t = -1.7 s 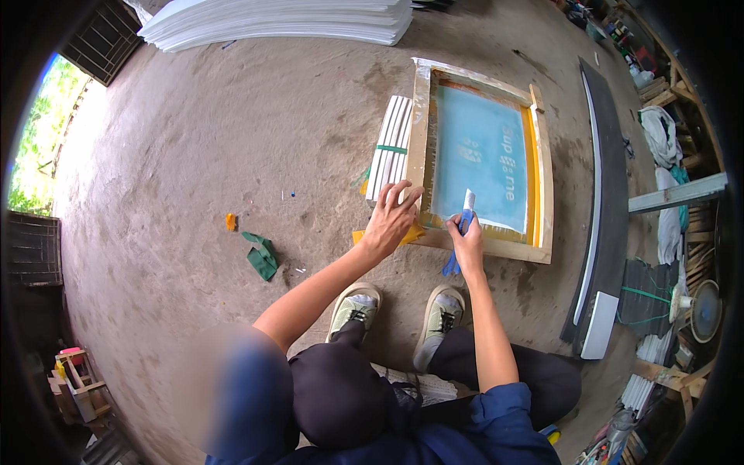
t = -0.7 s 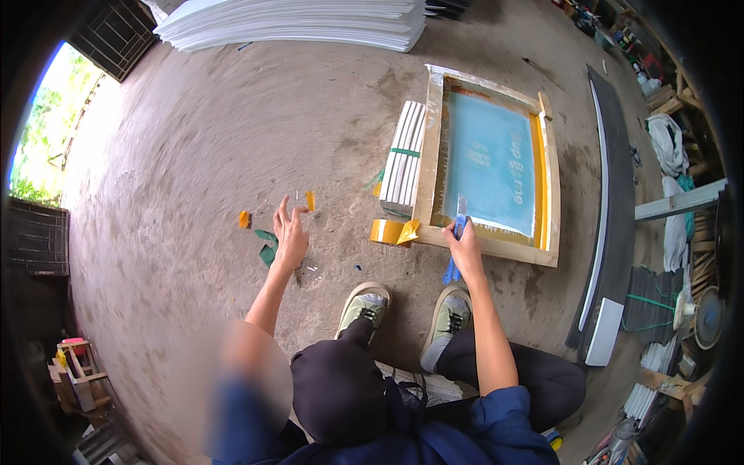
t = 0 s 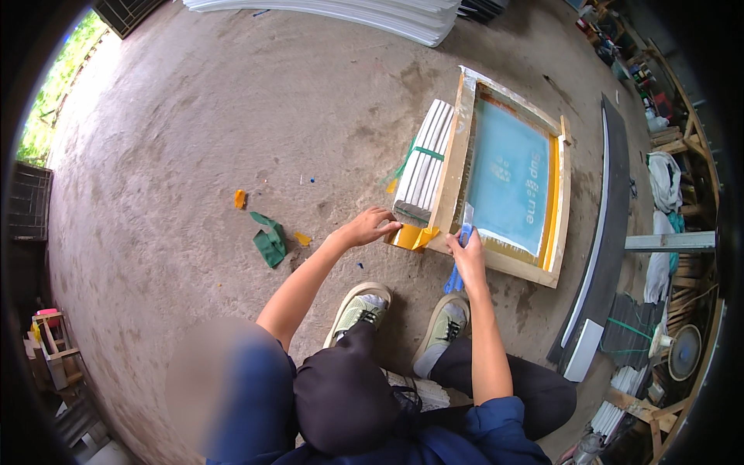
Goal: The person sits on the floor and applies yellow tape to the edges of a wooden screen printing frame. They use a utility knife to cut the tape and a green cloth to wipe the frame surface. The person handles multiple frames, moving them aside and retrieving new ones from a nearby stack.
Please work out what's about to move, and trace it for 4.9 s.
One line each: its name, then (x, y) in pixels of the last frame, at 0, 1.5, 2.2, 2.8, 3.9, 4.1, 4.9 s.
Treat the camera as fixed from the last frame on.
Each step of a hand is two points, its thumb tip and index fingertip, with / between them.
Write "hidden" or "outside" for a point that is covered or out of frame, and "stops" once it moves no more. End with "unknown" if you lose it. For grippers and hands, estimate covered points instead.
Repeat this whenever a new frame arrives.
blue utility knife: (463, 239) (576, 278) (554, 292) (527, 277) (480, 299) (445, 288) (424, 294)
yellow tape roll: (403, 236) (555, 370) (430, 257) (417, 241) (391, 225) stops
long yellow tape strip: hidden (549, 277) (501, 263) (479, 254) (483, 257) (485, 257) (493, 260)
left hand: (399, 226)/(391, 221) (531, 275)/(506, 247) (417, 209)/(377, 199) (402, 212)/(367, 204) (405, 214)/(385, 203) stops
right hand: (445, 234)/(455, 238) (557, 257)/(573, 250) (550, 276)/(559, 278) (526, 258)/(541, 265) (489, 261)/(490, 263) (446, 259)/(452, 259) (428, 257)/(432, 259)

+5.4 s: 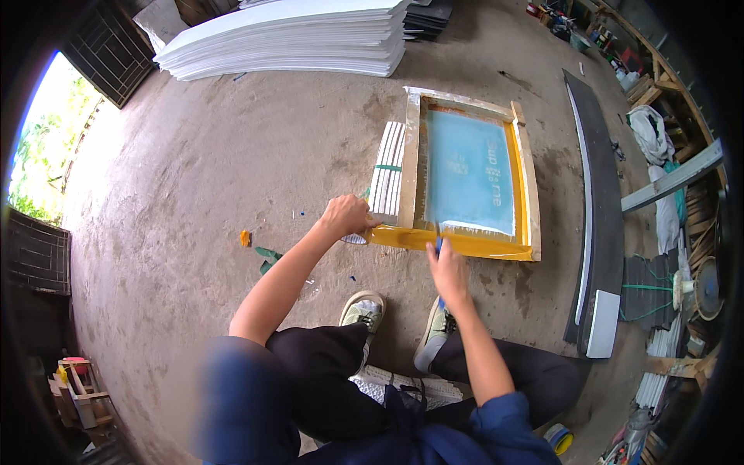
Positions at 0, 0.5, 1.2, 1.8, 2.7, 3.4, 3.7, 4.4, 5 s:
blue utility knife: (439, 258) (447, 249) (361, 256) (348, 254) stops
yellow tape roll: (357, 231) (352, 204) (327, 231) stops
long yellow tape strip: (465, 244) (476, 249) (474, 247) (474, 247) (478, 248) (484, 250) (465, 243) (409, 217) (508, 214)
left hand: (377, 225)/(360, 216) (344, 177)/(352, 189) (337, 249)/(335, 242) (413, 225)/(416, 218) (418, 233)/(413, 228) (450, 229)/(444, 220) (427, 224)/(420, 211) (361, 168)/(328, 157) (385, 196)/(374, 186)
right hand: (426, 249)/(440, 252) (425, 245)/(443, 232) (353, 241)/(357, 228) (540, 204)/(535, 197) (528, 249)/(527, 242) (520, 247)/(519, 242) (518, 241)/(519, 235) (450, 235)/(450, 225) (588, 217)/(588, 209)

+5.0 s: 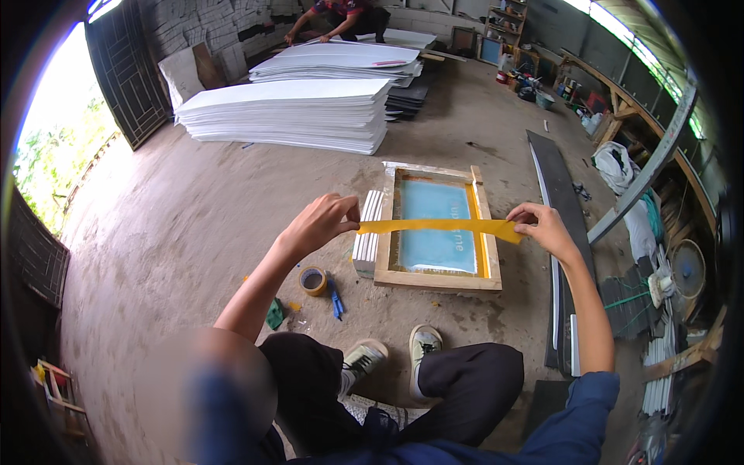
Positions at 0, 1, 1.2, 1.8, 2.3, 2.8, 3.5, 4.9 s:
long yellow tape strip: (438, 226) (449, 234) (451, 234) (436, 280) (436, 271) (439, 273) (437, 274) (436, 283)
left hand: (359, 226)/(352, 220) (382, 227)/(377, 222) (385, 230)/(383, 227) (383, 274)/(378, 273) (384, 267)/(385, 264) (385, 267)/(386, 268) (384, 270)/(386, 270) (382, 270)/(386, 262)
right hand: (516, 229)/(515, 222) (519, 236)/(522, 232) (518, 241)/(520, 241) (492, 287)/(493, 283) (487, 275)/(489, 274) (485, 279)/(487, 276) (484, 276)/(486, 276) (491, 273)/(499, 263)

